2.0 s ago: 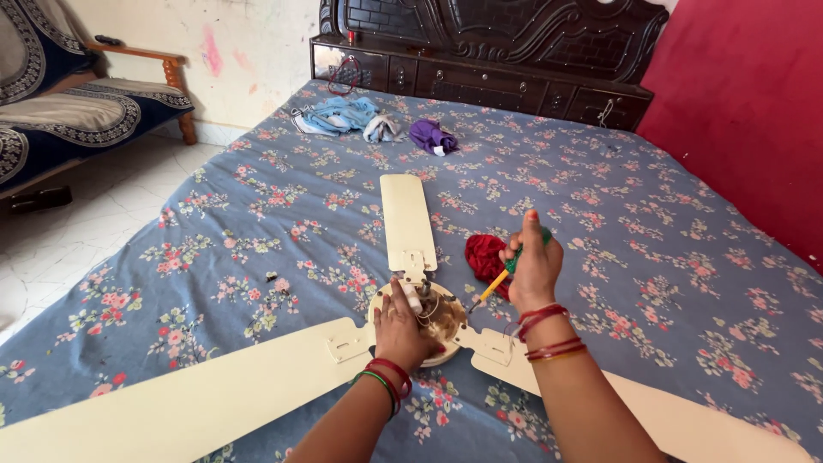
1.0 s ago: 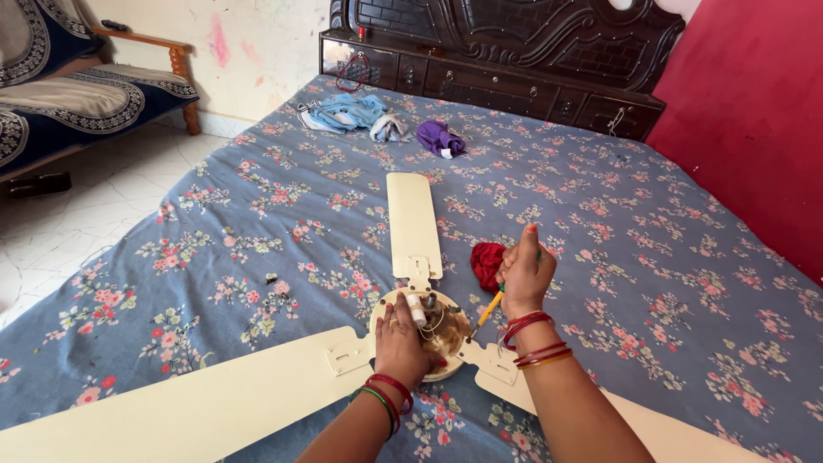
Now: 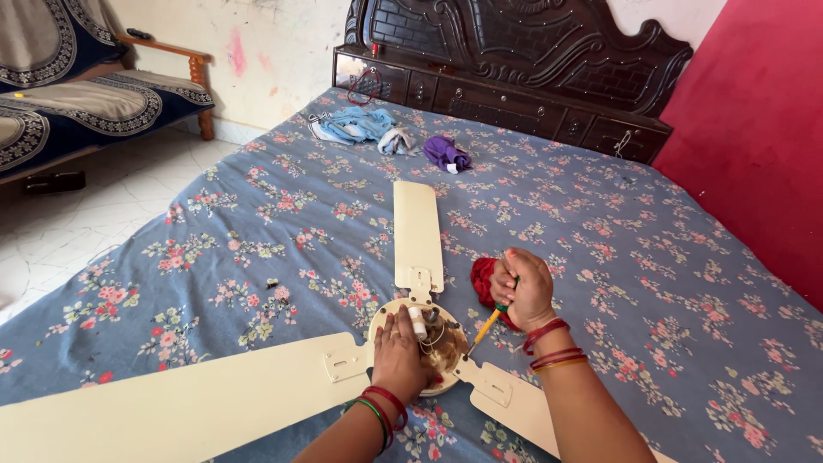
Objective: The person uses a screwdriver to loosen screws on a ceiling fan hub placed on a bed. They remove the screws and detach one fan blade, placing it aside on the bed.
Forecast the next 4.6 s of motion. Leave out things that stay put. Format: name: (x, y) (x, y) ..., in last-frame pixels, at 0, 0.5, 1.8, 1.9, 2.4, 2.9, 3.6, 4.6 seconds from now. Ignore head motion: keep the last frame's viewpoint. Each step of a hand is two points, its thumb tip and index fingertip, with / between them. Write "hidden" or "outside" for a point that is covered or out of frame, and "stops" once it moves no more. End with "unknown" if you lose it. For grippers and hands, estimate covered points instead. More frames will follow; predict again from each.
left hand: (438, 378)/(399, 307) (440, 376)/(398, 308) (439, 376)/(402, 309) (440, 375)/(402, 309) (440, 376)/(402, 308) (439, 376)/(401, 310) (442, 375)/(403, 308) (490, 386)/(487, 384)
right hand: (511, 250)/(516, 273) (511, 239)/(504, 271) (518, 243)/(507, 262) (521, 240)/(511, 270) (522, 238)/(512, 269) (527, 246)/(512, 268) (521, 242)/(514, 278) (529, 242)/(521, 254)

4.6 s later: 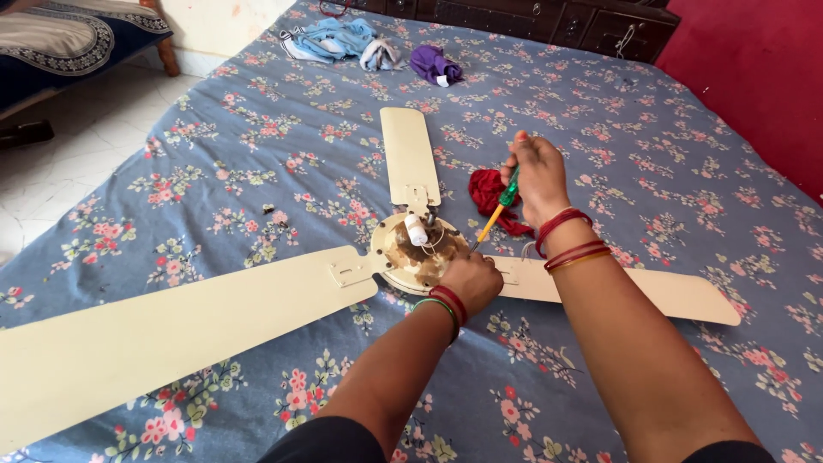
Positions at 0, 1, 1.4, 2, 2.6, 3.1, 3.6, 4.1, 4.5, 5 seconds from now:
green and yellow screwdriver: (504, 202) (502, 206) (533, 183) (430, 269) (432, 272) (434, 273) (464, 242) (524, 180) (495, 196) (494, 199)
cream fan blade: (611, 289) (611, 289) (611, 289) (601, 287) (614, 339) (607, 354) (580, 326) stops
left hand: (484, 281)/(481, 280) (491, 284)/(492, 289) (476, 265)/(464, 250) (432, 282)/(424, 266) (430, 287)/(423, 272) (430, 286)/(424, 273) (471, 255)/(460, 248) (458, 302)/(460, 257) (453, 288)/(457, 262) (449, 283)/(457, 264)
right hand: (518, 136)/(510, 149) (509, 163)/(516, 160) (531, 142)/(531, 147) (499, 315)/(485, 245) (482, 316)/(477, 262) (477, 321)/(479, 264) (492, 210)/(489, 202) (538, 138)/(541, 132) (502, 158)/(505, 151) (501, 164)/(502, 155)

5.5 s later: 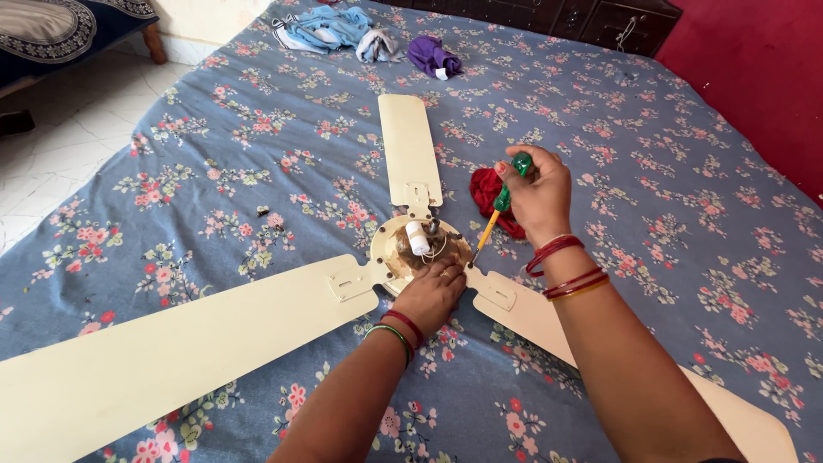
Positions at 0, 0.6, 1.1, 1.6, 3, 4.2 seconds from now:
right hand: (502, 167)/(507, 155) (526, 171)/(527, 153) (498, 167)/(515, 154) (511, 169)/(518, 151) (512, 180)/(528, 161) (518, 182)/(525, 157)

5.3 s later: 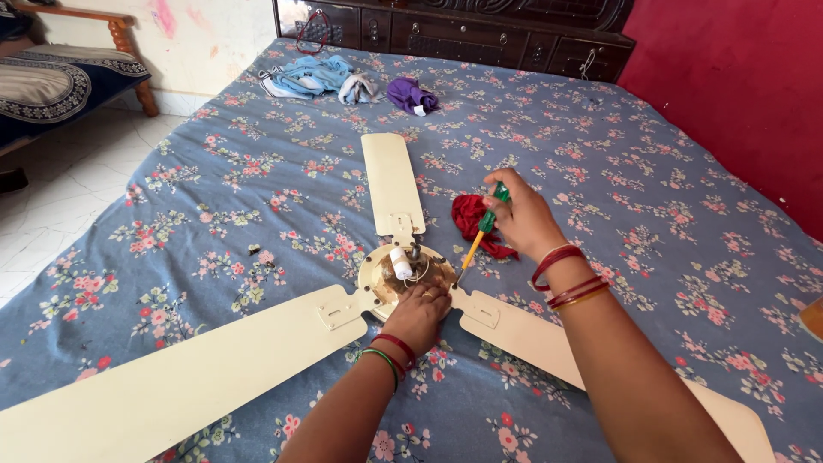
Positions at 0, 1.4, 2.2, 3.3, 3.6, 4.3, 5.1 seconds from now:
right hand: (488, 201)/(491, 182) (492, 195)/(491, 174) (496, 193)/(499, 183) (496, 196)/(490, 175) (483, 203)/(486, 183) (467, 196)/(474, 196) (485, 186)/(493, 175)

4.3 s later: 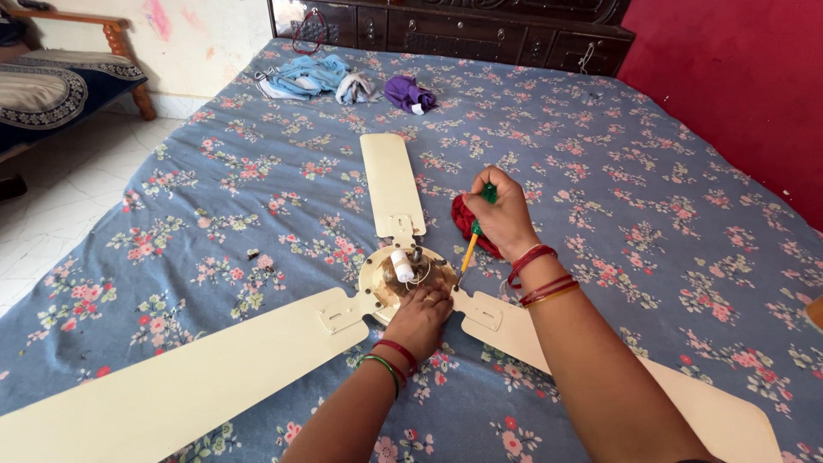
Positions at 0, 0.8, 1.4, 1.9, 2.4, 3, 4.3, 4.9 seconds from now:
green and yellow screwdriver: (476, 233) (479, 230) (480, 230) (479, 231) (481, 230) (478, 234) (492, 238) (486, 230)
right hand: (467, 198)/(475, 197) (486, 188)/(494, 176) (490, 187)/(493, 174) (501, 196)/(489, 182) (503, 193)/(499, 176) (483, 194)/(490, 176) (510, 161)/(506, 200) (489, 184)/(503, 177)

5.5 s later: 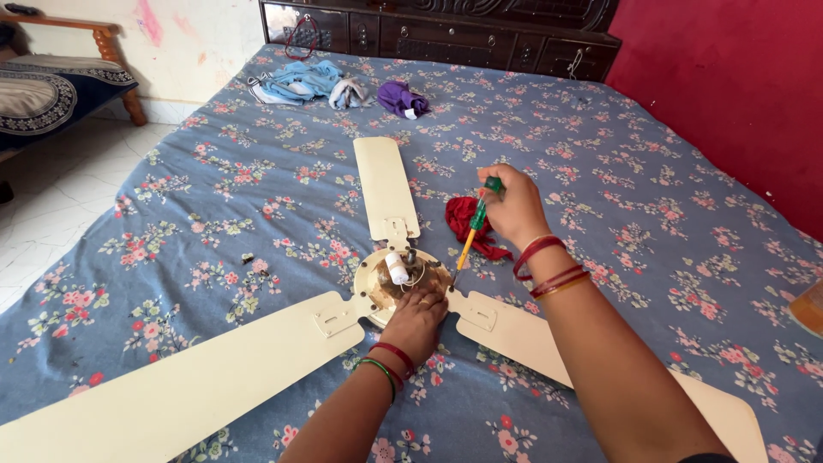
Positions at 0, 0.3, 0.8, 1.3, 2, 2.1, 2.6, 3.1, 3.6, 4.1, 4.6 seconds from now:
right hand: (485, 190)/(480, 174) (472, 194)/(492, 175) (494, 198)/(495, 181) (473, 195)/(495, 179) (495, 198)/(504, 180) (489, 197)/(500, 182) (506, 205)/(496, 187) (498, 190)/(501, 177) (508, 197)/(506, 177) (488, 185)/(491, 176) (503, 195)/(491, 173)

